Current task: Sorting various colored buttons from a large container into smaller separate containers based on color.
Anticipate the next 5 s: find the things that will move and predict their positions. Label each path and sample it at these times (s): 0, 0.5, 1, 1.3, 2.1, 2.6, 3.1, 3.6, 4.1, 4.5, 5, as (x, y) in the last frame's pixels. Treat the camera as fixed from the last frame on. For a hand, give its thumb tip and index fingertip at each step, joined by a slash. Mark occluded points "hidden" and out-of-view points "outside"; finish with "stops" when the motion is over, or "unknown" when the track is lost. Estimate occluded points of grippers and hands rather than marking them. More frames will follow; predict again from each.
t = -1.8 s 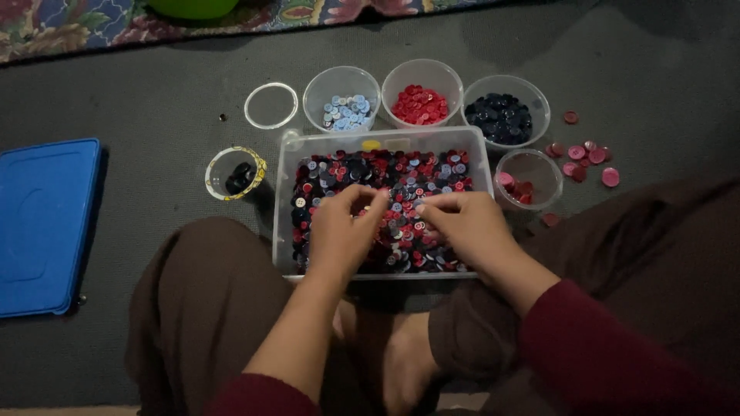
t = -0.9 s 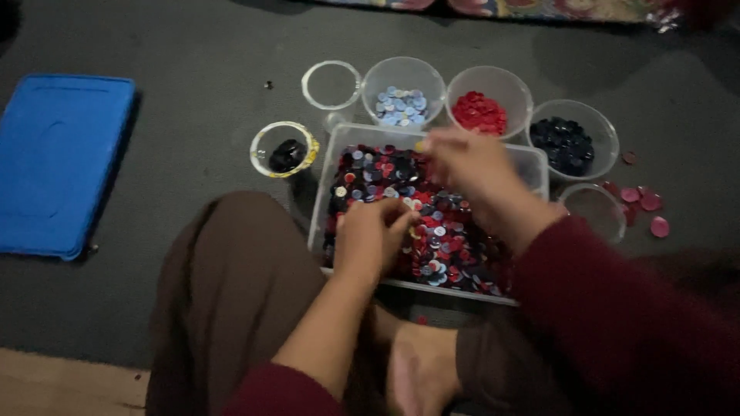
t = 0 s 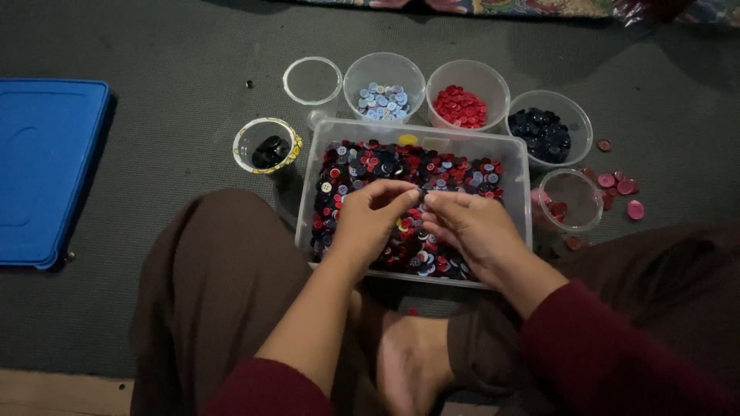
dark navy button: (422, 194) (499, 138) hidden hidden hidden hidden hidden hidden hidden hidden hidden
left hand: (418, 196)/(415, 187) (387, 113)/(376, 121) (407, 207)/(403, 191) (401, 237)/(401, 223) (427, 209)/(414, 196) (429, 211)/(422, 195) (431, 212)/(430, 204) (503, 154)/(497, 154) (437, 248)/(431, 220) (427, 217)/(425, 206) (426, 208)/(420, 193)
right hand: (429, 198)/(428, 195) (511, 138)/(503, 149) (549, 129)/(532, 133) (451, 199)/(452, 178) (457, 211)/(454, 201) (456, 207)/(454, 201) (446, 223)/(446, 214) (476, 239)/(464, 224) (457, 256)/(457, 233) (453, 232)/(451, 221) (462, 222)/(462, 204)

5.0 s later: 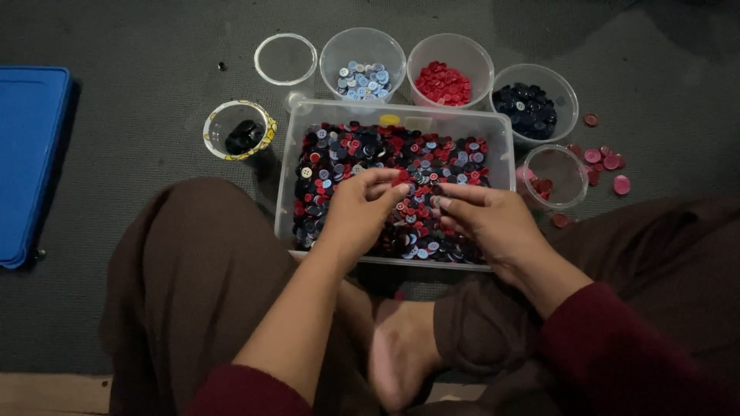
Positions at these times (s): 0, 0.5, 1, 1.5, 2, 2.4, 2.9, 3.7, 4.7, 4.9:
pale blue-gray button: (436, 201) (423, 199) (455, 194) (457, 197) (448, 197) (444, 197) (448, 171) hidden hidden hidden
left hand: (406, 190)/(400, 175) (414, 201)/(409, 189) (396, 197)/(396, 193) (397, 192)/(399, 192) (408, 202)/(404, 205) (428, 199)/(425, 194) (415, 200)/(408, 187) (418, 177)/(410, 169) (415, 163)/(410, 159) (419, 172)/(414, 166)
right hand: (443, 202)/(443, 185) (427, 203)/(429, 192) (448, 202)/(449, 196) (457, 205)/(453, 200) (447, 202)/(444, 196) (446, 200)/(440, 193) (452, 173)/(452, 171) (453, 193)/(449, 185) (439, 193)/(437, 182) (439, 184)/(438, 169)

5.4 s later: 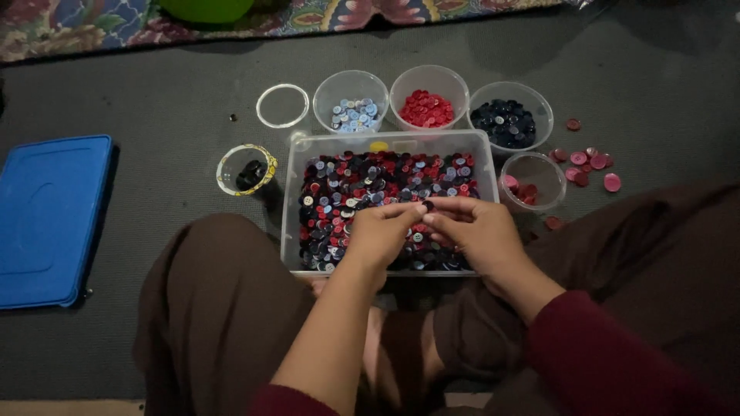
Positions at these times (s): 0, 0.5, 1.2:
black button: (428, 206) (473, 141) hidden
left hand: (424, 209)/(420, 206) (420, 226)/(404, 216) (380, 247)/(329, 211)
right hand: (428, 221)/(432, 200) (480, 141)/(478, 138) (436, 255)/(434, 225)

